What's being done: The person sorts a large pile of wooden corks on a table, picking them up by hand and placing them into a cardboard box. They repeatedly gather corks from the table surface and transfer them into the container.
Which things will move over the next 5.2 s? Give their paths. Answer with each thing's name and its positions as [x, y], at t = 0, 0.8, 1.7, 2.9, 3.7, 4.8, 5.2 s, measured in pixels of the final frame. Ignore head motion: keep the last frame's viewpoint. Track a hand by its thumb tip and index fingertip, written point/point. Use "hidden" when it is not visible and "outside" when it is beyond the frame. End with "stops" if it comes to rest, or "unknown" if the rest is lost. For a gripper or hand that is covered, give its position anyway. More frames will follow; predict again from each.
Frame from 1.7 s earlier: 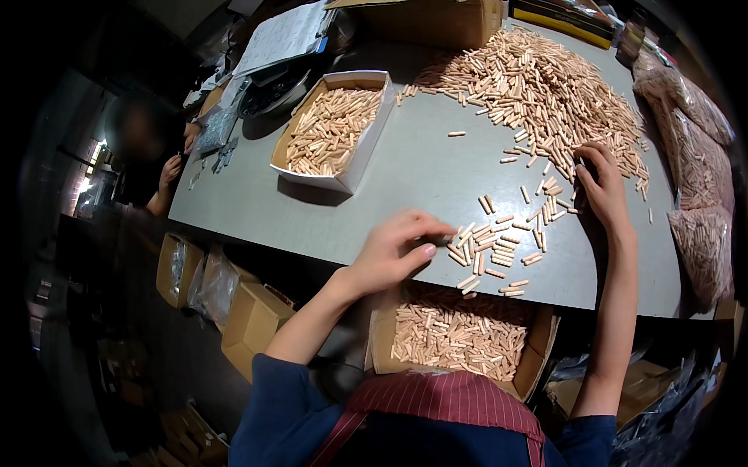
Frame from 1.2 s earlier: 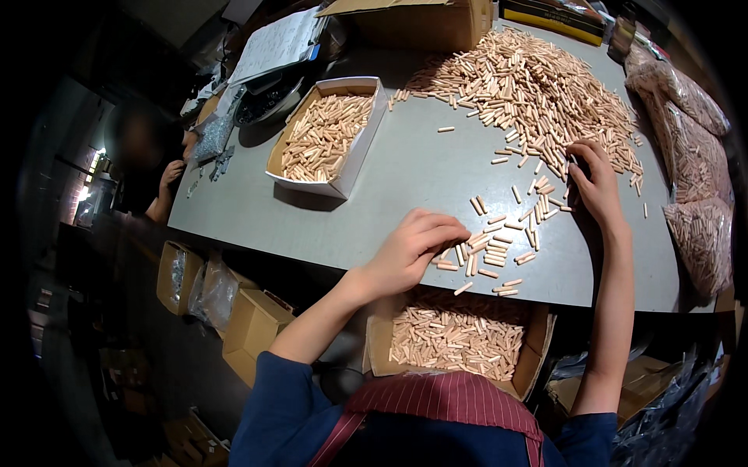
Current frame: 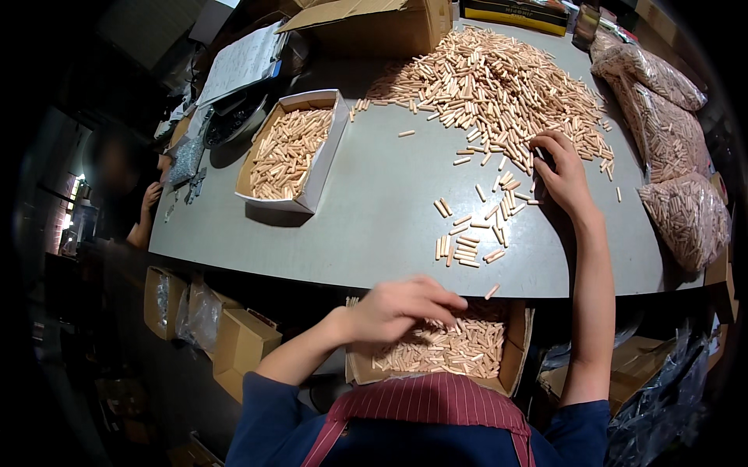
first bunch of wooden corks: [470, 233] [475, 228] [458, 256] stops
left hand: [415, 311]/[449, 316] [491, 221]/[512, 189] [380, 206]/[409, 189] [405, 264]/[405, 256] [454, 239]/[461, 229] [443, 227]/[442, 229] [290, 147]/[281, 130]
right hand: [539, 159]/[536, 144] [542, 149]/[546, 128] [539, 152]/[542, 131] [541, 158]/[539, 137] [541, 158]/[539, 139] [537, 159]/[538, 134] [538, 157]/[541, 127]

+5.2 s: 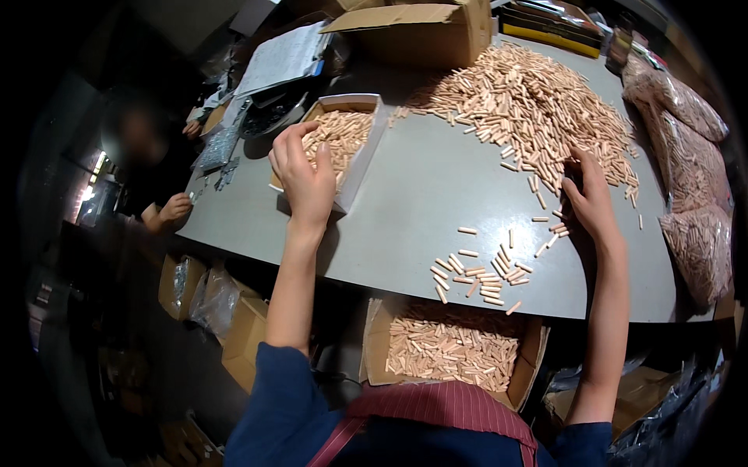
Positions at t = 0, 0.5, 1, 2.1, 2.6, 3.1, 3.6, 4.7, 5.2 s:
first bunch of wooden corks: [480, 274] [491, 269] [488, 311] hidden hidden hidden hidden hidden hidden
second bunch of wooden corks: hidden hidden hidden [522, 169] [475, 214] [444, 237] [458, 227] [445, 232] [459, 239]
left hand: [330, 146]/[323, 129] [495, 286]/[509, 227] [474, 342]/[508, 328] [536, 186]/[548, 171] [485, 250]/[505, 216] [445, 283]/[452, 230] [483, 243]/[490, 230] [441, 257]/[437, 209] [481, 300]/[498, 243]
right hand: [567, 179]/[572, 150] [571, 172]/[578, 147] [591, 164]/[586, 150] [581, 164]/[584, 151] [577, 165]/[581, 153] [572, 166]/[581, 150] [573, 174]/[577, 161] stops

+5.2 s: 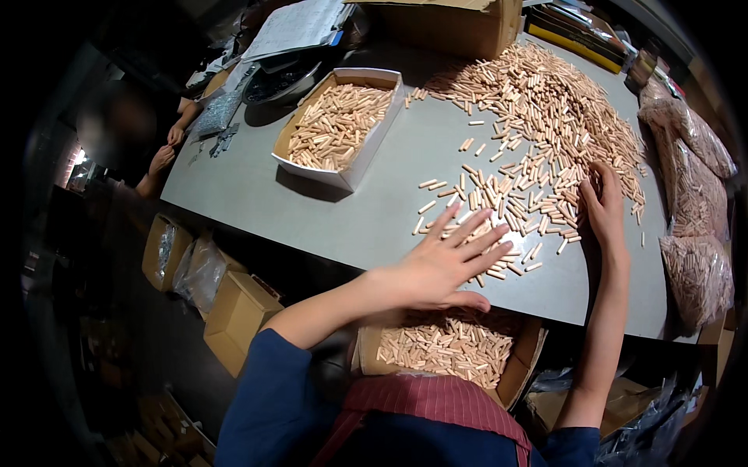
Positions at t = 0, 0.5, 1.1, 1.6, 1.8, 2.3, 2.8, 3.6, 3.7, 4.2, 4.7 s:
left hand: [484, 296]/[508, 240] [411, 240]/[417, 208] [464, 262]/[485, 244] [454, 257]/[465, 247] [488, 255]/[490, 252] [479, 232]/[483, 227] [487, 245]/[489, 242] [399, 227]/[409, 218] [420, 250]/[429, 244] stops

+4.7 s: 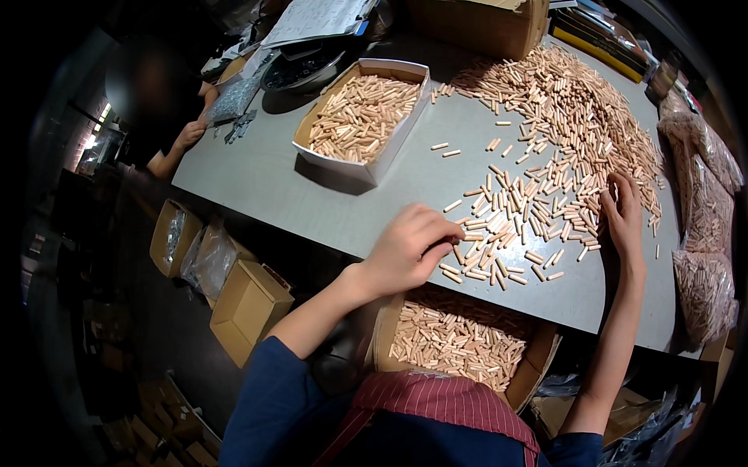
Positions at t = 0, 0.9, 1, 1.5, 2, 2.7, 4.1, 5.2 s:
left hand: [446, 246]/[455, 239] [461, 266]/[472, 258] [461, 274]/[474, 267] [411, 225]/[426, 206] [437, 261]/[464, 246] [447, 253]/[461, 248] [439, 249]/[462, 232] [473, 268]/[495, 245]

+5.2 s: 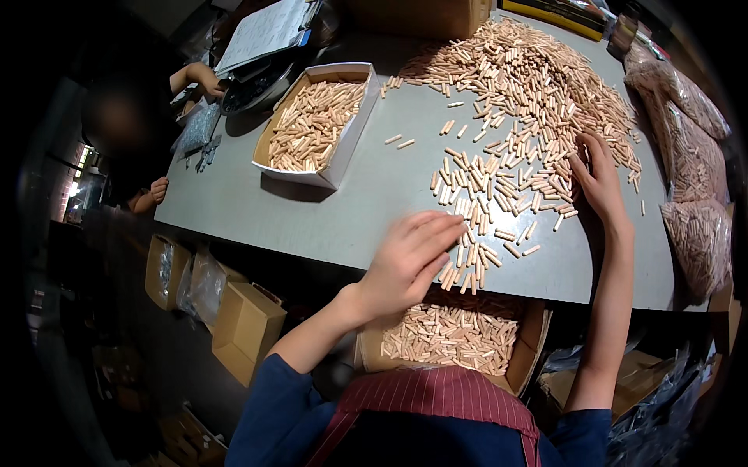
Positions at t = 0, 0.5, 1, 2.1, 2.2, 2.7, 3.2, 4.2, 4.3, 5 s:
second bunch of wooden corks: [475, 210] [475, 210] [475, 210] [475, 210] [475, 210] [476, 191] [461, 217] [463, 236] stops
left hand: [442, 255]/[460, 229] [467, 261]/[473, 242] [456, 268]/[459, 253] [467, 315]/[494, 295] [446, 290]/[470, 278] [443, 178]/[443, 140] [469, 282]/[471, 211] [418, 202]/[451, 196] [412, 199]/[444, 189] [437, 264]/[448, 215]

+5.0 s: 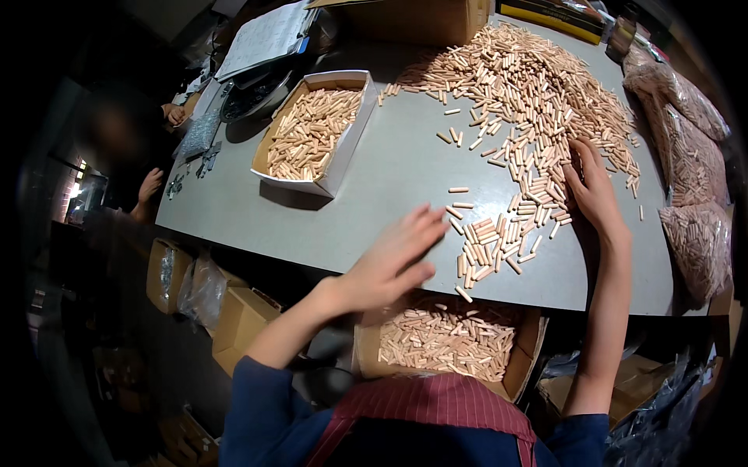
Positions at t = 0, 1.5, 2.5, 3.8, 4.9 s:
left hand: [433, 272]/[445, 223] [519, 283]/[534, 225] [443, 205]/[458, 208] [454, 214]/[460, 215] [495, 139]/[491, 138]
right hand: [570, 166]/[575, 141] [577, 149]/[580, 137] outside outside [615, 108]/[603, 140]

